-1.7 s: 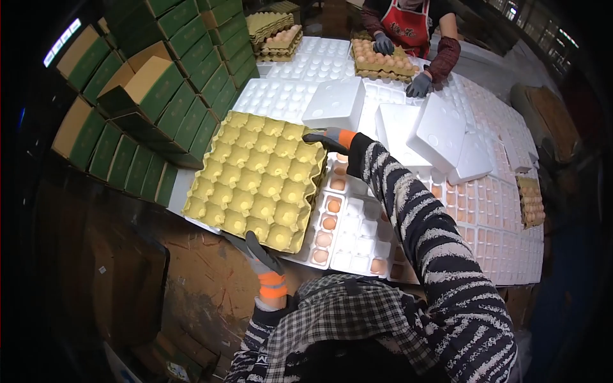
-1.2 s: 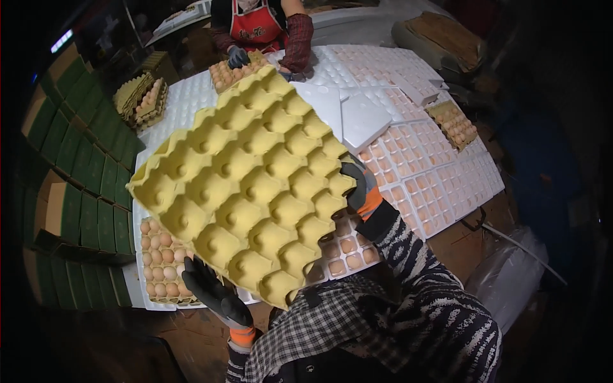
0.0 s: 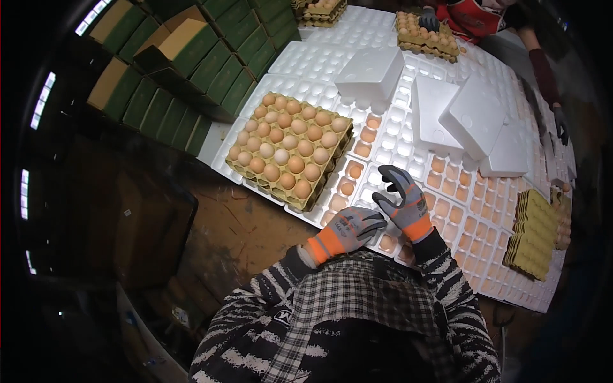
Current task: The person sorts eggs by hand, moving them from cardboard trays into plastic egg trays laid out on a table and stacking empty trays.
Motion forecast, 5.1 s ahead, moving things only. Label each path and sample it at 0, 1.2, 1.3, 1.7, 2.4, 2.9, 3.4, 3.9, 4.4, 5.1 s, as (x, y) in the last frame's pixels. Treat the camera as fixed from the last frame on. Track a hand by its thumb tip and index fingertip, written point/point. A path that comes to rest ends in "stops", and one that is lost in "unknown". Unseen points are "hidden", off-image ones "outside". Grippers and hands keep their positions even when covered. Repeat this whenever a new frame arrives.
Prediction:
handful of brown eggs: hidden (299, 144) (305, 146) (301, 163) (363, 207) hidden hidden hidden hidden hidden
handful of brown eggs: hidden (322, 153) (330, 157) (380, 197) (398, 224) hidden hidden hidden hidden hidden
handful of brown eggs: hidden hidden hidden hidden hidden (340, 124) (336, 127) (334, 109) (356, 122) (389, 195)
handful of brown eggs: hidden hidden hidden hidden hidden hidden (292, 141) (300, 122) (312, 115) (367, 188)
left hand: (368, 235)/(379, 219) (293, 151)/(303, 132) (302, 152)/(312, 135) (303, 183)/(310, 162) (367, 213)/(381, 199) (318, 178)/(328, 159) (293, 142)/(296, 136) (305, 137)/(306, 125) (311, 115)/(317, 112) (362, 187)/(373, 181)
right hand: (376, 198)/(382, 170) (333, 166)/(333, 141) (330, 172)/(338, 153) (381, 197)/(385, 192) (396, 228)/(398, 213) (392, 191)/(395, 172) (340, 131)/(340, 122) (332, 121)/(336, 101) (359, 117)/(359, 120) (388, 191)/(389, 178)

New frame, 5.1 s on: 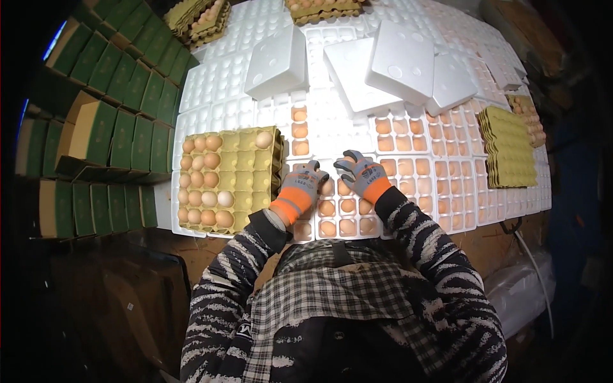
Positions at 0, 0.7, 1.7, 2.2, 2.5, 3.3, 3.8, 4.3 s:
handful of brown and pale eggs: hidden hidden (222, 173) (241, 156) (335, 158) (364, 148) hidden hidden
handful of brown and pale eggs: hidden hidden (212, 216) (215, 194) (199, 193) (323, 129) hidden hidden
left hand: (317, 186)/(325, 175) (309, 162)/(310, 142) (218, 227)/(214, 207) (219, 209)/(219, 188) (208, 207)/(200, 191) (330, 130)/(329, 116) (316, 113)/(313, 96) (210, 174)/(192, 168)
right hand: (344, 177)/(340, 164) (331, 137)/(328, 116) (222, 185)/(213, 169) (242, 170)/(236, 149) (331, 165)/(331, 151) (360, 157)/(357, 144) (330, 119)/(323, 104) (239, 154)/(227, 134)

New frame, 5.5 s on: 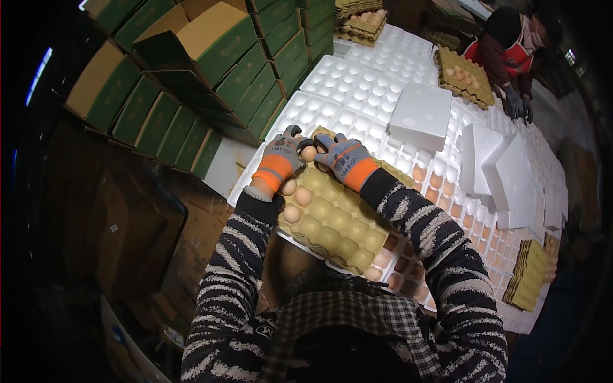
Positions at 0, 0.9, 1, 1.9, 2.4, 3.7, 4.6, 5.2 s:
white foam egg tray: (519, 201) (519, 201) (519, 201) (519, 201) (519, 201) (519, 201) (519, 201) (524, 214)
handful of brown eggs: (303, 153) (439, 188) (438, 184) (435, 162) (452, 193) hidden hidden hidden
handful of brown eggs: (321, 151) (487, 226) (485, 227) (485, 240) (487, 239) (554, 239) (546, 229) (525, 282)
left hand: (301, 163)/(308, 141) (434, 197)/(440, 178) (435, 193)/(440, 175) (435, 167)/(434, 153) (452, 197)/(456, 178) (455, 251)/(468, 237) (453, 255)/(462, 242) (501, 237)/(514, 228)
right hand: (332, 165)/(323, 158) (465, 228)/(466, 215) (468, 231)/(464, 219) (476, 244)/(465, 234) (476, 244)/(473, 232) (543, 235)/(548, 234) (537, 234)/(536, 222) (516, 286)/(520, 280)

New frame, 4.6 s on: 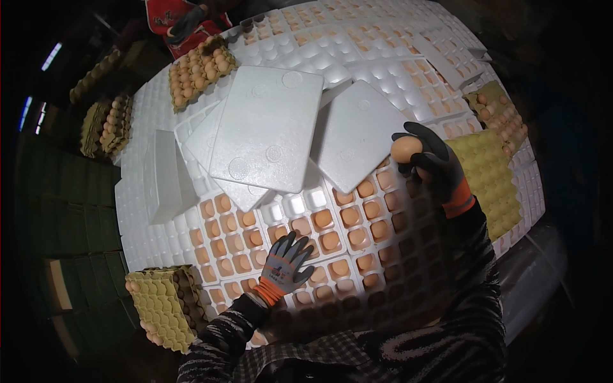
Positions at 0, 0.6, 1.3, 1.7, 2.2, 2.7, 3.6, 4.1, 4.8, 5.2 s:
white foam egg tray: (356, 134) (368, 142) (373, 260) (371, 267) (368, 259) stops
handful of brown eggs: (409, 153) (440, 258) (378, 267) hidden hidden hidden hidden (348, 271) hidden hidden
handful of brown eggs: (151, 333) (151, 333) (151, 333) (151, 333) (158, 323) (155, 323) (144, 340) (228, 350) (344, 278) hidden
handful of brown eggs: (133, 285) (133, 285) (133, 285) (133, 285) (133, 285) (137, 286) (135, 273) (314, 317) (401, 293) hidden
left hand: (312, 268)/(312, 247) (368, 194)/(381, 163) (317, 282)/(315, 262) (264, 336)/(264, 319) (175, 325)/(162, 323) (166, 321)/(157, 318) (138, 337)/(140, 324) (241, 345)/(242, 327) (357, 266)/(357, 237) (338, 289)/(343, 269)
right hand: (417, 153)/(407, 127) (442, 249)/(448, 232) (380, 246)/(391, 226) (359, 224)/(353, 212) (170, 324)/(155, 314) (141, 283)/(137, 273) (138, 271)/(133, 264) (315, 319)/(315, 297) (393, 281)/(393, 268) (395, 268)/(404, 250)

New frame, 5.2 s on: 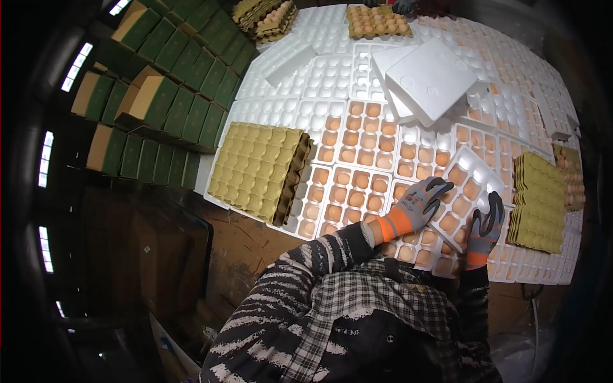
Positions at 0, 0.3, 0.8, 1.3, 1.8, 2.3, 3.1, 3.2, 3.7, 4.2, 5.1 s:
yellow cardboard egg tray: (257, 169) (257, 169) (303, 121) (549, 201) (541, 202) stops
handful of brown eggs: hidden hidden hidden hidden (273, 198) (254, 221) (250, 192) (254, 189) (328, 185) (474, 169) (430, 136)
handful of brown eggs: hidden hidden hidden hidden hidden (282, 194) (273, 169) (273, 169) (476, 222) (486, 189) hidden
left hand: (436, 205)/(450, 186) (334, 244)/(346, 231) (297, 245)/(305, 234) (341, 246)/(356, 233) (291, 225)/(279, 210) (257, 221)/(251, 212) (257, 204)/(261, 188) (259, 206)/(263, 191) (330, 193)/(329, 175) (472, 176)/(480, 166) (438, 142)/(437, 122)
right hand: (478, 211)/(491, 195) (312, 194)/(289, 180) (348, 168)/(324, 155) (547, 247)/(549, 225) (439, 176)/(432, 158) (290, 199)/(276, 190) (274, 174)/(273, 173) (277, 176)/(272, 168) (468, 230)/(481, 216) (482, 194)/(487, 179) (446, 125)/(449, 121)

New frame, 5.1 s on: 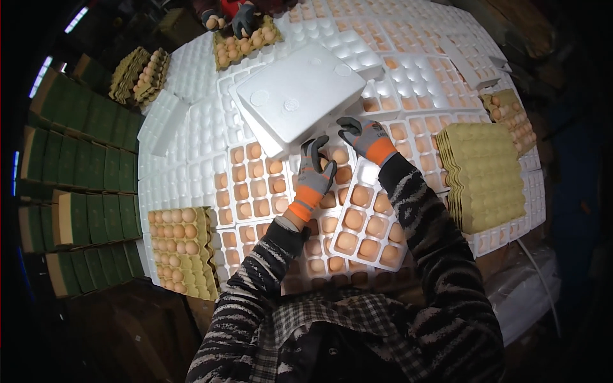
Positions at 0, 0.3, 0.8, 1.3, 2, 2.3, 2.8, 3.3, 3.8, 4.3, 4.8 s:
handful of brown eggs: hidden hidden hidden (177, 294) (166, 281) (170, 279) (180, 281) (321, 241) (381, 163) (407, 89) hidden
handful of brown eggs: hidden hidden hidden (187, 231) (177, 258) (180, 260) (229, 244) (486, 132) (511, 115) hidden hidden
left hand: (334, 163)/(327, 139) (381, 184)/(391, 167) (195, 270)/(176, 267) (178, 293)/(170, 288) (173, 280)/(166, 274) (179, 279)/(169, 275) (174, 283)/(176, 265) (314, 248)/(316, 220) (381, 170)/(382, 149) (411, 97)/(407, 82) (398, 85)/(395, 63)
right hand: (340, 135)/(345, 126) (409, 127)/(410, 113) (230, 247)/(213, 232) (189, 235)/(180, 222) (184, 264)/(182, 264) (187, 267)/(184, 265) (233, 259)/(220, 240) (479, 140)/(489, 125) (509, 118)/(518, 112) (455, 99)/(447, 88) (427, 95)/(419, 84)

